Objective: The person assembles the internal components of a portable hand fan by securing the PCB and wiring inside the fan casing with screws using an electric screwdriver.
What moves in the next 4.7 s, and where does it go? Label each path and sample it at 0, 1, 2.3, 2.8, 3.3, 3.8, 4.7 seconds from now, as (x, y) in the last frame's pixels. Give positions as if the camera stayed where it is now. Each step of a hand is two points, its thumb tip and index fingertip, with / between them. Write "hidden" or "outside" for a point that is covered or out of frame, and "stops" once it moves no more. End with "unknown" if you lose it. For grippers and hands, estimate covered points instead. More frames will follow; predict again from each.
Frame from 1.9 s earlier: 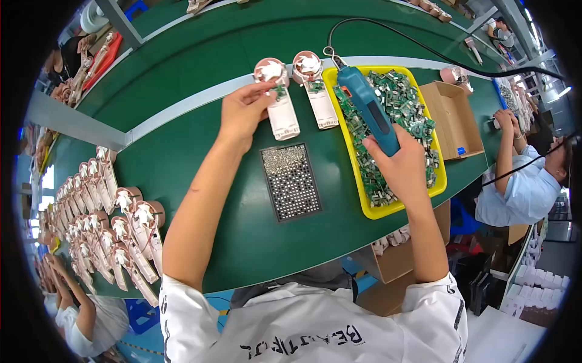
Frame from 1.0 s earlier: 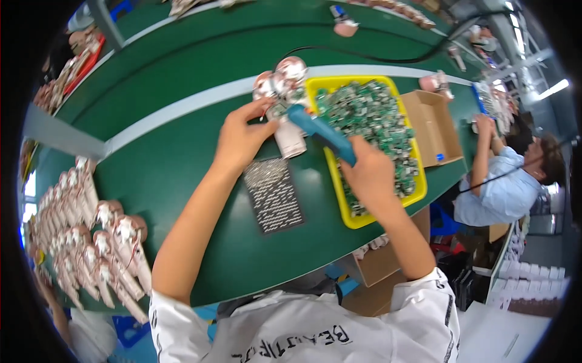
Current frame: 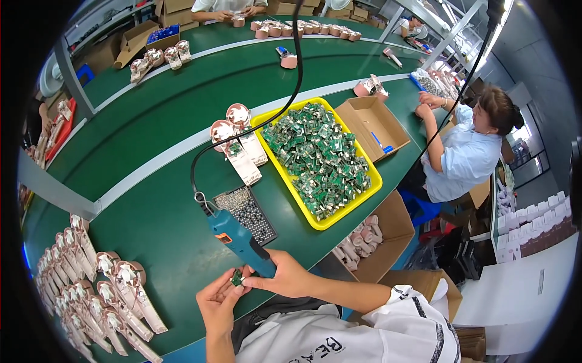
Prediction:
teal electric screwdriver: (241, 241) (262, 250) (276, 228) (238, 264) (234, 248) (224, 255) (303, 214)
pink hand fan casing: (140, 294) (140, 294) (218, 289) (218, 290) (222, 288) (223, 288) (224, 277)
small green circuit board: (237, 278) (249, 289) (265, 271) (235, 287) (231, 289) (232, 289) (232, 279)
left hand: (239, 287)/(232, 267) (252, 299)/(235, 283) (219, 293)/(216, 285) (217, 288)/(211, 283) (220, 290)/(215, 287) (221, 295)/(216, 292) (231, 292)/(223, 278)
right hand: (246, 283)/(247, 270) (262, 289)/(259, 273) (271, 274)/(261, 262) (243, 294)/(242, 277) (237, 284)/(241, 273) (232, 287)/(239, 276) (335, 234)/(277, 231)

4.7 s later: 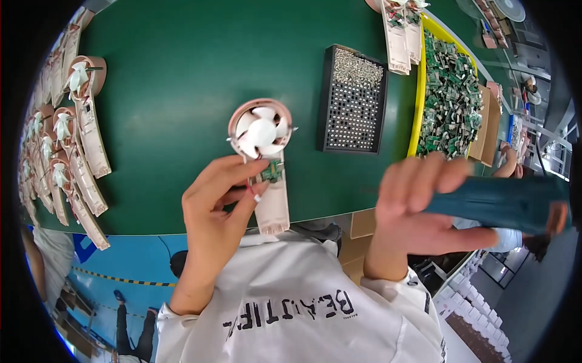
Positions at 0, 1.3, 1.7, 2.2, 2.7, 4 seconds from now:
teal electric screwdriver: (486, 201) (479, 181) (456, 234) (451, 235) (358, 127) (468, 101)
pink hand fan casing: (266, 165) (298, 139) (296, 138) (293, 138) (292, 165) outside
small green circuit board: (271, 170) (299, 145) (300, 143) (297, 142) (296, 173) outside
left hand: (258, 187)/(260, 163) (286, 158)/(294, 134) (287, 158)/(295, 133) (287, 157)/(295, 132) (283, 186)/(286, 158) outside
right hand: (485, 245)/(437, 182) (491, 221)/(423, 142) (460, 271)/(398, 201) (459, 265)/(398, 196) (311, 179)/(307, 156) (462, 126)/(472, 122)

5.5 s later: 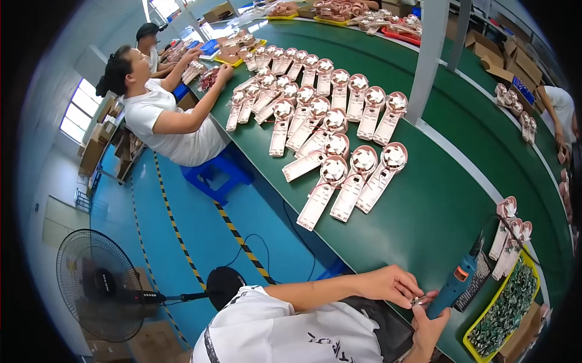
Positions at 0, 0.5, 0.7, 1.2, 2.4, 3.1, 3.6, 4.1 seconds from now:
teal electric screwdriver: (452, 286) (457, 294) (446, 286) (462, 288) (422, 275) (437, 275) (437, 275) (431, 262)
pink hand fan casing: (383, 175) (383, 175) (383, 175) (376, 169) (402, 282) (408, 281) (411, 284) (411, 274)
small green circuit board: (419, 300) (419, 284) (417, 290) (430, 301) (405, 283) (414, 282) (416, 284) (409, 277)
left hand: (405, 304)/(421, 293) (410, 293)/(424, 281) (406, 288)/(422, 271) (374, 166)/(378, 162) (404, 270)/(403, 264) (405, 278)/(408, 271) (410, 277)/(408, 272) (406, 270)/(403, 267)
right hand: (414, 305)/(429, 293) (416, 307)/(432, 296) (414, 300)/(424, 292) (436, 309)/(434, 287) (404, 293)/(417, 283) (410, 289)/(420, 288) (414, 287)/(420, 287) (413, 278)/(417, 281)

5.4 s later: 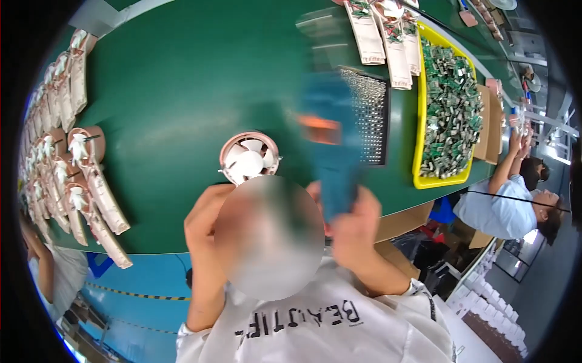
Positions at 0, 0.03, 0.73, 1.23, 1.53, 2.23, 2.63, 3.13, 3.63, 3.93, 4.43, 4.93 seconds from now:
teal electric screwdriver: (333, 145) (390, 148) (487, 157) (484, 122) (485, 128) (499, 167) (490, 159) (473, 139) (474, 139) (477, 145) (485, 169) (459, 244)
pink hand fan casing: (255, 186) (264, 189) (316, 147) (315, 147) (316, 147) (317, 148) (320, 151) stops
small green circuit board: (269, 194) (269, 194) (320, 154) (319, 153) (320, 153) (322, 153) (324, 158) (330, 154) (330, 155) (331, 155) (325, 162) (326, 160)
left hand: (260, 209)/(257, 188) (262, 209)/(260, 187) (310, 168)/(308, 147) (311, 169)/(309, 147) (312, 169)/(310, 147) (310, 169)/(311, 146) (318, 173)/(320, 151) (319, 162)/(320, 149) (319, 162)/(321, 151) (318, 160)/(321, 151) (319, 172)/(320, 152) (305, 174)/(322, 149)
right hand: (334, 212)/(318, 185) (403, 219)/(348, 184) (508, 189)/(444, 132) (505, 162)/(450, 108) (506, 164)/(451, 112) (514, 193)/(456, 136) (512, 181)/(465, 156) (495, 161)/(452, 129) (495, 165)/(449, 131) (503, 174)/(445, 137) (502, 201)/(445, 158) (447, 237)/(409, 215)

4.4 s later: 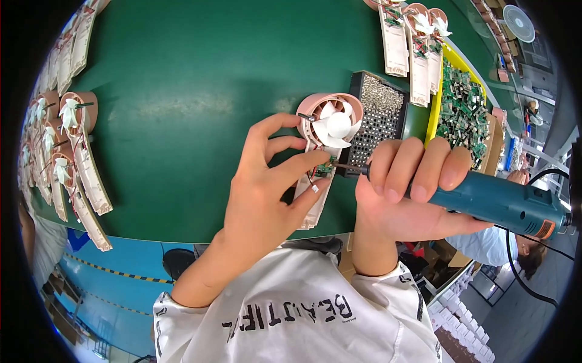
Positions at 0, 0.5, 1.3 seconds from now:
teal electric screwdriver: (486, 200) (455, 269) (439, 293)
left hand: (317, 177)/(321, 157) (301, 176)/(323, 154) (300, 174)/(325, 152)
right hand: (496, 231)/(453, 184) (444, 261)/(410, 236) (411, 272)/(391, 236)

